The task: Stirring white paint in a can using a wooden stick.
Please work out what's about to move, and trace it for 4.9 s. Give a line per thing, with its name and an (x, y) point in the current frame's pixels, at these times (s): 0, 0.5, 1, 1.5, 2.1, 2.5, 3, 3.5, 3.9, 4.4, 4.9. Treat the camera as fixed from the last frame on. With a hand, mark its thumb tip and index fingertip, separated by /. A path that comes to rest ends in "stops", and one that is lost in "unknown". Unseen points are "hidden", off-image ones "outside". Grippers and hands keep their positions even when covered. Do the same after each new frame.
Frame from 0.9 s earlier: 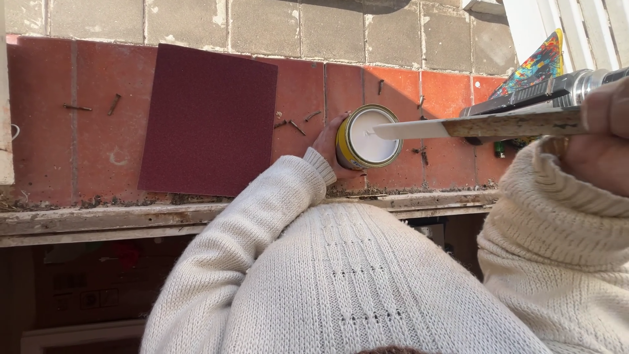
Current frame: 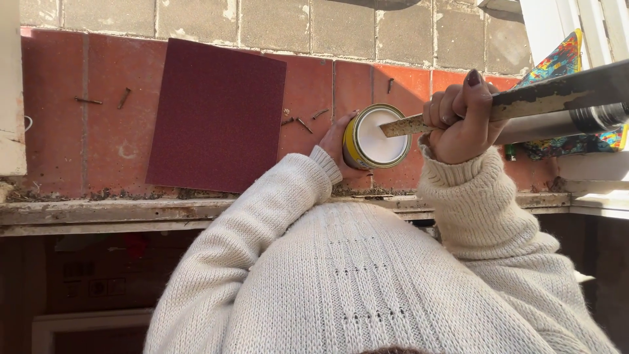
long flat wooden stick with peeling paint: (501, 105) (499, 101) (504, 101) (493, 117) (508, 85) (508, 77) (520, 102) (511, 95) (514, 114) (529, 114) (519, 116)
right hand: (482, 77)/(472, 123) (480, 74)/(471, 120) (489, 76)/(482, 115) (469, 91)/(461, 128) (491, 61)/(484, 107) (474, 58)/(481, 104) (507, 71)/(489, 119) (496, 66)/(477, 113) (487, 87)/(476, 136) (501, 89)/(491, 137) (489, 87)/(476, 132)

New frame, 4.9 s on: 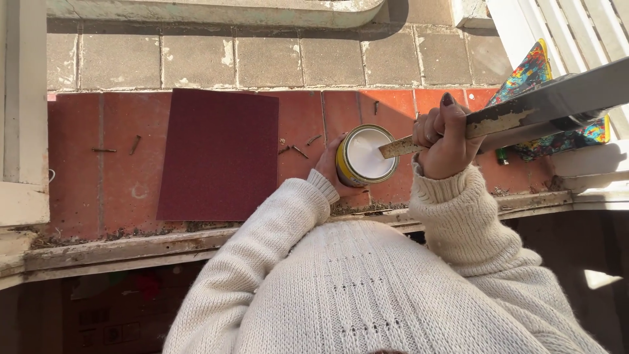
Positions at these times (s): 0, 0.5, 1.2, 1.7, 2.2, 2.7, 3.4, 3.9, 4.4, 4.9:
long flat wooden stick with peeling paint: (484, 123) (479, 122) (476, 130) (480, 132) (480, 128) (481, 121) (468, 111) (476, 113) (475, 110) (470, 108)
right hand: (452, 101)/(450, 141) (455, 98)/(445, 139) (444, 111)/(447, 151) (458, 107)/(451, 144) (460, 104)/(450, 141) (466, 95)/(451, 135) (441, 89)/(442, 131) (456, 91)/(450, 130) (456, 90)/(449, 131) (446, 89)/(444, 131)

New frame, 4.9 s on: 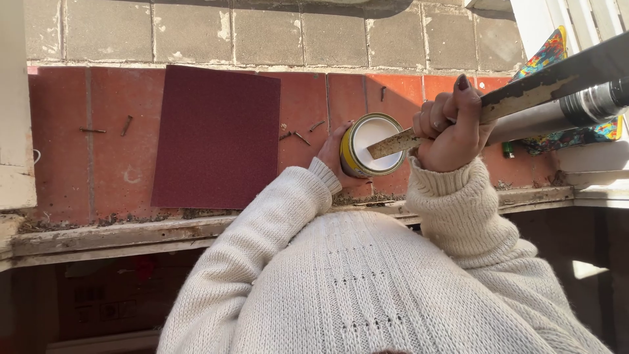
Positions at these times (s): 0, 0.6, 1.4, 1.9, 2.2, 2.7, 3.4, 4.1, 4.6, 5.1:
long flat wooden stick with peeling paint: (493, 104) (492, 117) (506, 123) (497, 103) (491, 110) (503, 92) (536, 121) (537, 131) (523, 129) (493, 103)
right hand: (470, 82)/(462, 128) (464, 94)/(458, 139) (490, 93)/(476, 134) (473, 80)/(465, 127) (455, 87)/(458, 133) (482, 69)/(477, 109) (601, 87)/(570, 122) (544, 154)/(605, 160) (533, 150)/(607, 146) (512, 92)/(480, 101)

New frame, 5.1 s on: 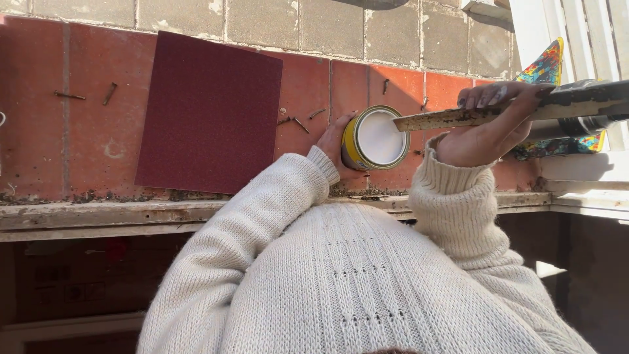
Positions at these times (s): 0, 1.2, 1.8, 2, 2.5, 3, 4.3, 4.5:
long flat wooden stick with peeling paint: (516, 109) (542, 135) (499, 124) (494, 105) (484, 110) (487, 115) (507, 118) (505, 118)
right hand: (539, 100)/(501, 105) (601, 143)/(578, 126) (554, 143)/(496, 119) (536, 107)/(477, 114) (526, 117)/(465, 117) (524, 120)/(466, 119) (534, 126)/(476, 125) (536, 126)/(476, 122)

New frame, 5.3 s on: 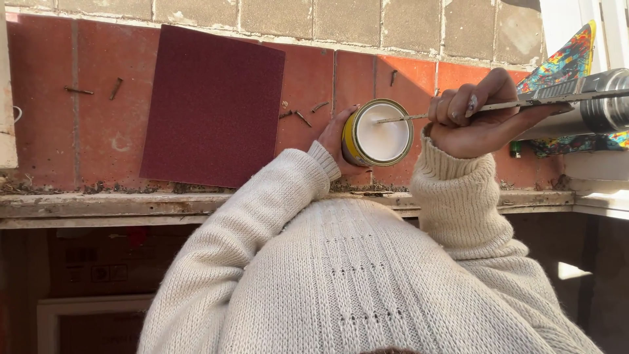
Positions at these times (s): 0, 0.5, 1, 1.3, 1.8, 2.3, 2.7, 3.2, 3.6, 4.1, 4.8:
long flat wooden stick with peeling paint: (507, 105) (504, 90) (499, 87) (489, 106) (490, 114) (505, 98) (507, 108) (509, 122) (521, 105) (531, 110) (524, 143)
left hand: (366, 171)/(356, 106) (366, 170)/(356, 105) (366, 171)/(357, 106) (366, 171)/(358, 106) (366, 170)/(357, 106) (366, 169)/(356, 105) (364, 170)/(356, 105) (364, 169)/(354, 105) (366, 169)/(354, 105) (373, 170)/(354, 107) (379, 169)/(356, 105)
right hand: (555, 122)/(479, 112) (556, 98)/(485, 102) (559, 89)/(485, 103) (538, 117)/(467, 113) (531, 124)/(465, 116) (546, 108)/(478, 109) (547, 117)/(475, 119) (538, 135)/(471, 127) (548, 118)/(478, 116) (559, 123)/(487, 122) (537, 156)/(471, 134)

